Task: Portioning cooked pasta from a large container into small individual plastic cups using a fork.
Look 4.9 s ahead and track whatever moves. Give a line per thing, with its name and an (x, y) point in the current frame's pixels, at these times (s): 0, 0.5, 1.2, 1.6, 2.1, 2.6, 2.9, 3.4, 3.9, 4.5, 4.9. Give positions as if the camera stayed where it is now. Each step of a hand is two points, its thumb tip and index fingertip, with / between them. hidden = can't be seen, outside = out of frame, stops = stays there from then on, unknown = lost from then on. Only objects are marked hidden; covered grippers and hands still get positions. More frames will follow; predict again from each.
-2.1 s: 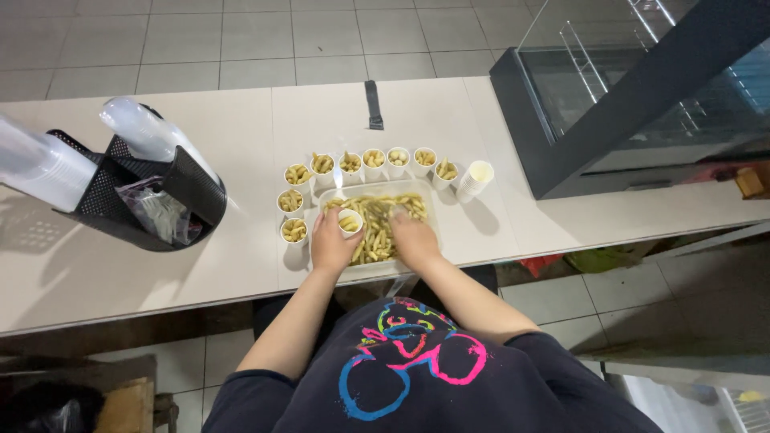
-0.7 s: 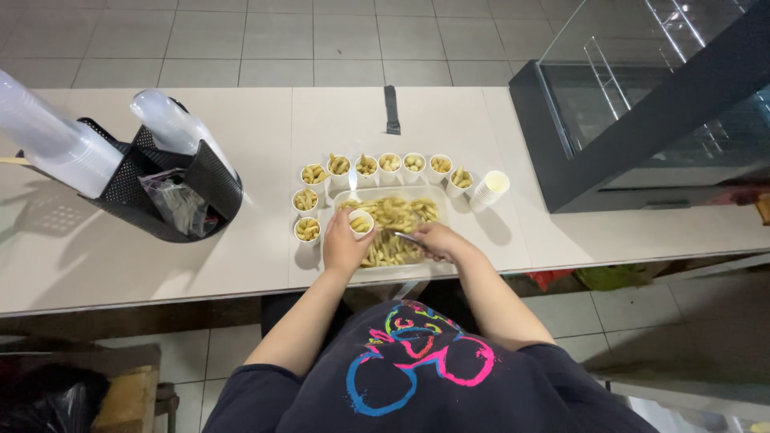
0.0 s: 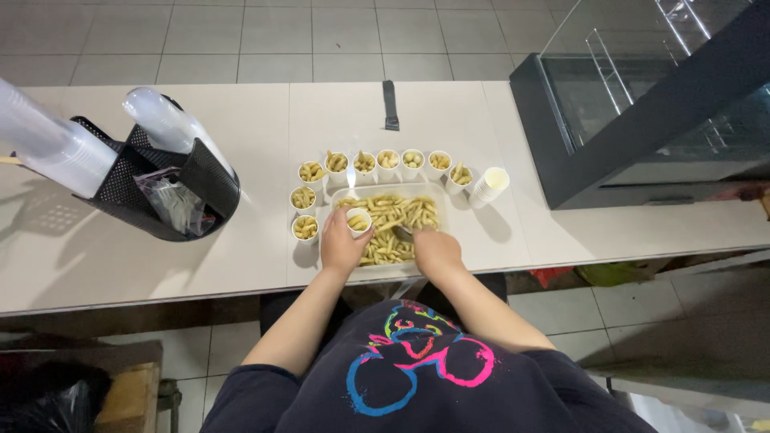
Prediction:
metal serving tongs: (409, 230) (400, 225) (398, 230) (435, 229) (401, 238) (415, 223) (427, 209) (419, 212) (400, 215) (395, 210) (401, 206)
right hand: (424, 245)/(420, 243) (416, 235)/(407, 228) (418, 242)/(414, 241) (454, 233)/(454, 238) (397, 254)/(401, 247) (425, 225)/(425, 234) (445, 221)/(443, 221) (434, 225)/(436, 227) (412, 224)/(414, 225) (415, 223)/(413, 215) (416, 222)/(413, 210)

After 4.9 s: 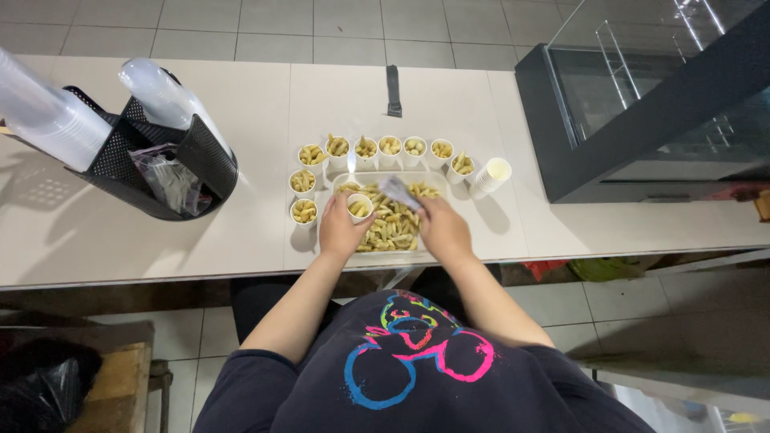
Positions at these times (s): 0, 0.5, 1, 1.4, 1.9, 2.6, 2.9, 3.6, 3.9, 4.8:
metal serving tongs: (403, 195) (404, 216) (429, 203) (429, 204) (410, 241) (399, 226) (422, 207) (416, 213) (388, 194) (436, 198)
right hand: (418, 212)/(415, 199) (422, 229)/(420, 222) (434, 223)/(440, 218) (447, 218)/(442, 214) (426, 242)/(424, 242) (400, 224)/(398, 229) (437, 217)/(436, 223) (429, 220)/(426, 219) (408, 209)/(403, 199) (452, 203)/(450, 203)

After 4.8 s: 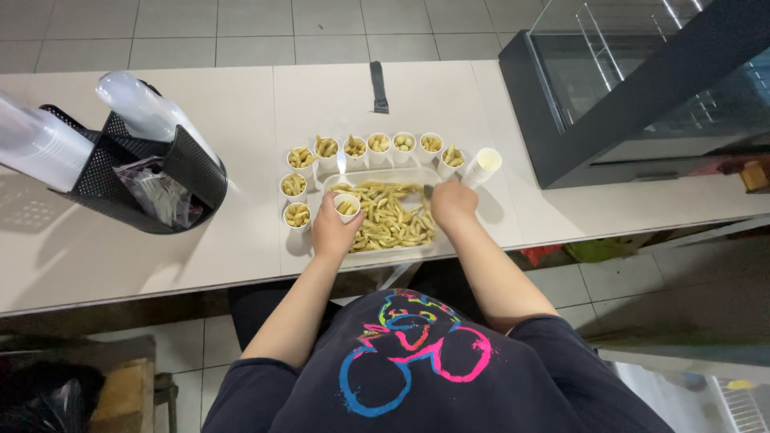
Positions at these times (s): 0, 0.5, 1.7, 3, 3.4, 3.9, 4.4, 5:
metal serving tongs: (430, 192) (433, 209) (409, 210) (394, 202) (396, 191) (365, 204) (413, 196) (407, 211)
right hand: (446, 196)/(443, 196) (449, 204)/(449, 205) (417, 214)/(416, 221) (406, 210)/(406, 204) (413, 205)/(410, 196) (387, 219)/(382, 204) (430, 202)/(426, 196) (423, 219)/(421, 220)

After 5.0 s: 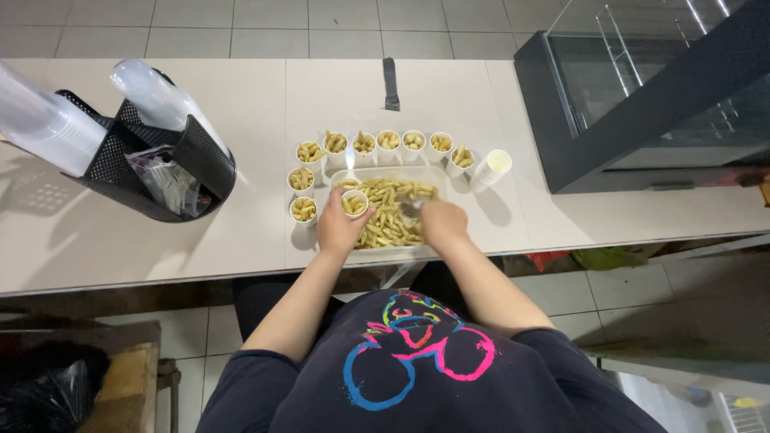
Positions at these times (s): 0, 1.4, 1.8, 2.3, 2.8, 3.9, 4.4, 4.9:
metal serving tongs: (415, 209) (406, 204) (416, 196) (413, 191) (386, 198) (418, 191) (423, 207) (415, 228)
right hand: (431, 218)/(429, 219) (420, 208)/(416, 214) (431, 213)/(425, 205) (429, 203)/(425, 200) (403, 208)/(400, 203) (430, 202)/(428, 196) (442, 216)/(436, 214) (434, 231)/(431, 231)

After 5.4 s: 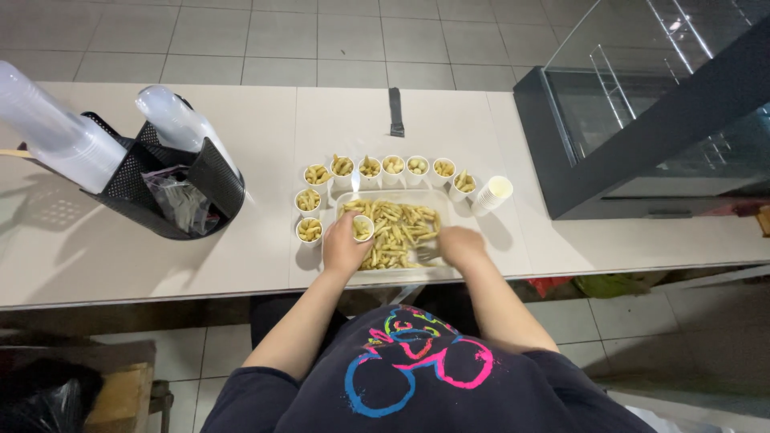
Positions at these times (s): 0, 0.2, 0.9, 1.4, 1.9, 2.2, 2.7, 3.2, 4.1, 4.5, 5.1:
metal serving tongs: (428, 253) (404, 251) (424, 223) (397, 243) (408, 232) (435, 231) (401, 248) (416, 223) (404, 226) (400, 227) (392, 223)
right hand: (448, 243)/(448, 245) (407, 257)/(402, 254) (439, 228)/(439, 227) (415, 256)/(406, 250) (423, 246)/(422, 243) (451, 235)/(448, 234) (397, 255)/(396, 251) (432, 230)/(426, 228) (422, 237)/(415, 231) (413, 239)/(411, 232) (406, 234)/(405, 231)

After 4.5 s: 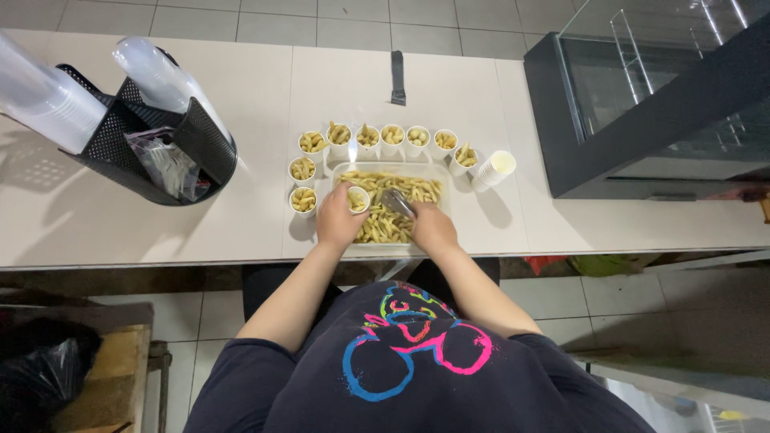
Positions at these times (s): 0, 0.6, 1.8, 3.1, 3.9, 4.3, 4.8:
small white paper cup of fries: (357, 200) (358, 200) (353, 197) (355, 217) stops
metal serving tongs: (399, 203) (392, 199) (427, 196) (368, 190) (422, 193) (401, 204) (406, 192)
left hand: (367, 211)/(351, 185) (367, 211)/(352, 187) (369, 207)/(352, 185) (369, 221)/(353, 204) stops
right hand: (412, 216)/(411, 208) (405, 211)/(405, 208) (439, 207)/(435, 198) (389, 200)/(383, 193) (432, 209)/(432, 207) (421, 219)/(412, 208) (419, 203)/(422, 198)

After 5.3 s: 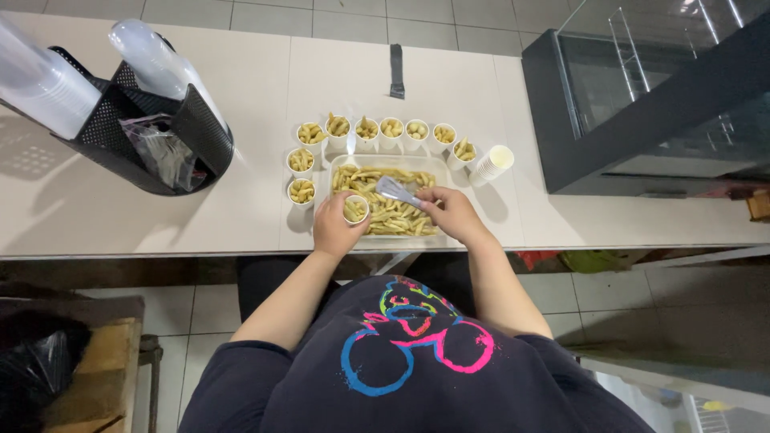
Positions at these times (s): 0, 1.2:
metal serving tongs: (399, 192) (370, 213)
right hand: (421, 206)/(418, 199) (395, 223)/(390, 212)

